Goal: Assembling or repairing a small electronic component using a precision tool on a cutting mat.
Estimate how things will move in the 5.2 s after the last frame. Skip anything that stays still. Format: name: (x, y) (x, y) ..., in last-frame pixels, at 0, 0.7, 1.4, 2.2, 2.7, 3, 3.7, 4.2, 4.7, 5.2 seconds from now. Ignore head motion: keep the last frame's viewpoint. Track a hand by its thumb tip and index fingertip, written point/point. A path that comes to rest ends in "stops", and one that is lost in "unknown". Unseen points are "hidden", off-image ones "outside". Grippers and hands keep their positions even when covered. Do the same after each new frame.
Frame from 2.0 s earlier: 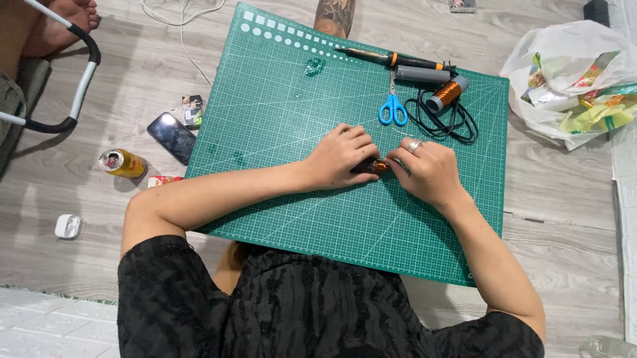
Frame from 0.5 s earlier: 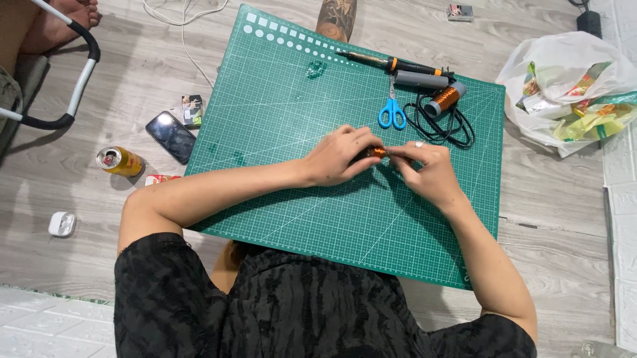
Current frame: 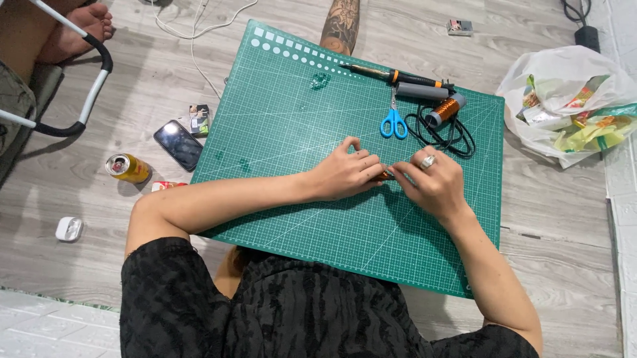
small screwdriver wound with copper wire: (383, 175) (373, 152) (378, 180) (374, 163) (378, 162) (382, 186) (380, 179) (377, 173) (373, 151) (379, 176)
left hand: (387, 177)/(377, 172) (377, 159)/(381, 143) (381, 187)/(387, 170) (378, 168)/(382, 154) (380, 170)/(387, 156) (382, 191)/(393, 181) (383, 185)/(386, 171) (381, 176)/(379, 168) (377, 157)/(374, 148) (380, 181)/(380, 171)
right hand: (392, 166)/(400, 167) (393, 170)/(386, 166) (393, 163)/(392, 160) (389, 167)/(385, 167) (392, 172)/(386, 170) (395, 167)/(393, 166) (393, 171)/(400, 177) (391, 172)/(390, 173) (395, 168)/(387, 166) (394, 174)/(387, 168)

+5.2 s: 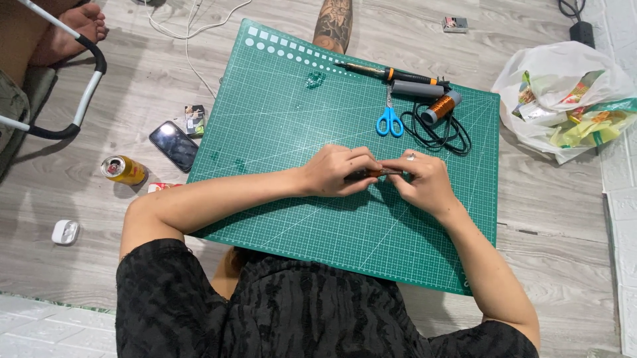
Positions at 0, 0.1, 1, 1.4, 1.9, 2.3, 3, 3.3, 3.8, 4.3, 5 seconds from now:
small screwdriver wound with copper wire: (374, 173) (376, 180) (375, 192) (374, 183) (373, 191) (373, 193) (371, 185) (374, 171) (373, 159) (371, 154) (373, 161)
left hand: (375, 178)/(375, 169) (376, 184)/(377, 176) (374, 195)/(377, 188) (372, 188)/(383, 168) (375, 196)/(373, 183) (373, 197)/(374, 185) (375, 190)/(378, 180) (377, 178)/(374, 171) (377, 163)/(374, 156) (377, 159)/(374, 151) (378, 166)/(376, 158)
right hand: (389, 171)/(382, 165) (388, 168)/(385, 166) (386, 165)/(393, 171) (391, 174)/(399, 179) (394, 171)/(400, 175) (396, 170)/(402, 175) (389, 180)/(396, 182) (391, 179)/(395, 182) (386, 177)/(395, 182) (401, 171)/(386, 169) (408, 166)/(395, 166)

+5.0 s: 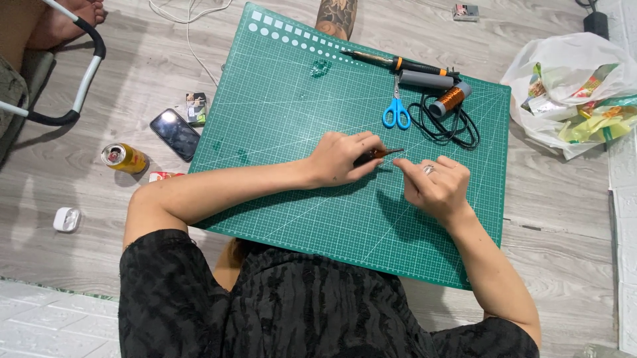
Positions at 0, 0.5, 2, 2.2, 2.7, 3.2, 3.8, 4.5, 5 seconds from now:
small screwdriver wound with copper wire: (376, 154) (374, 143) (373, 155) (376, 178) (372, 149) (373, 148) (367, 194) (372, 199) (374, 196)
left hand: (381, 159)/(380, 151) (378, 148)/(380, 138) (380, 162)/(383, 151) (378, 184)/(384, 174) (378, 154)/(380, 143) (379, 155)/(378, 144) (367, 203)/(372, 198) (369, 210)/(392, 168) (370, 206)/(381, 189)
right hand: (413, 159)/(399, 159) (405, 158)/(393, 162) (397, 165)/(386, 168) (404, 162)/(390, 163) (400, 169)/(390, 174) (398, 175)/(382, 179) (402, 173)/(389, 169) (429, 142)/(433, 139) (435, 141)/(438, 143)

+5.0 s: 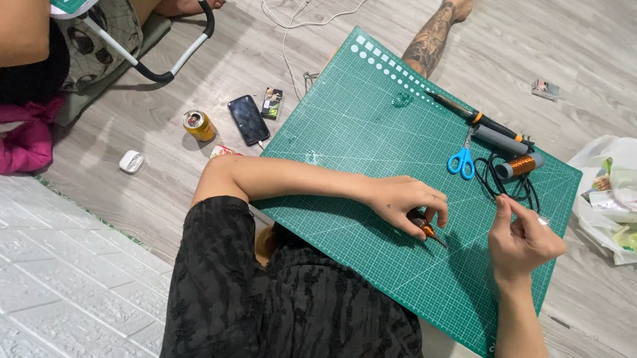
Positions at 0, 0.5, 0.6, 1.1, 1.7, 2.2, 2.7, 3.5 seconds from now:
small screwdriver wound with copper wire: (427, 230) (434, 215) (437, 210) (434, 200) (435, 202) (434, 204) (435, 198) (438, 193)
left hand: (420, 238)/(435, 225) (433, 224)/(433, 216) (435, 217)/(435, 208) (435, 207)/(437, 200) (433, 212)/(435, 204) (431, 212)/(433, 204) (433, 207)/(437, 196) (438, 202)/(439, 193)
right hand: (503, 196)/(506, 198) (506, 199)/(509, 202) (500, 198)/(503, 199) (472, 199)/(485, 176) (449, 220)/(438, 207) (458, 208)/(452, 202) stops

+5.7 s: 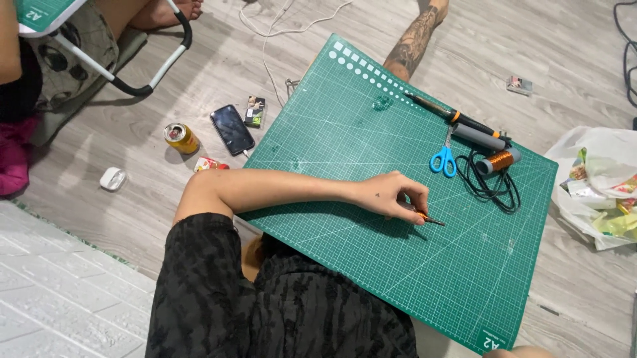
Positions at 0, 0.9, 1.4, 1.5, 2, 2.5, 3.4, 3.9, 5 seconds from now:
small screwdriver wound with copper wire: (420, 216) (423, 218) (420, 196) (421, 195) (420, 197) (421, 197) (419, 187) stops
left hand: (421, 222)/(424, 215) (422, 224)/(424, 217) (422, 202)/(422, 193) (422, 203)/(422, 194) (421, 204)/(420, 195) (421, 204)/(421, 194) (423, 193)/(422, 185) stops

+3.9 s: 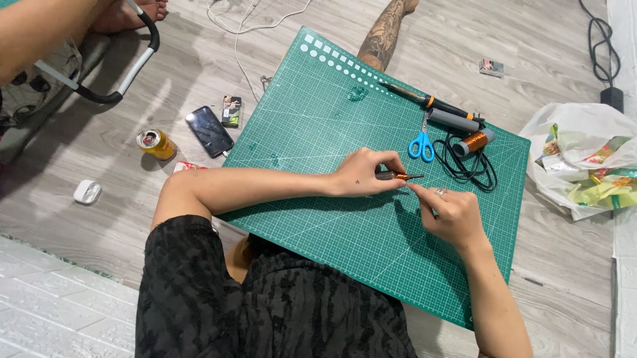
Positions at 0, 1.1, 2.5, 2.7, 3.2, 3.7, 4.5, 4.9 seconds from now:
small screwdriver wound with copper wire: (399, 176) (399, 176) (401, 181) (401, 181) (401, 181) (400, 187) (400, 199) (399, 200)
left hand: (401, 182)/(402, 174) (402, 183)/(401, 174) (403, 185)/(402, 177) (403, 185)/(402, 177) (403, 185)/(402, 177) (403, 192)/(403, 183) (402, 207)/(406, 189) (401, 208)/(405, 193)
right hand: (428, 189)/(413, 189) (425, 188)/(410, 186) (423, 192)/(414, 193) (423, 192)/(414, 193) (421, 193)/(413, 192) (416, 198)/(404, 192) (420, 184)/(422, 187) (421, 186)/(427, 192)

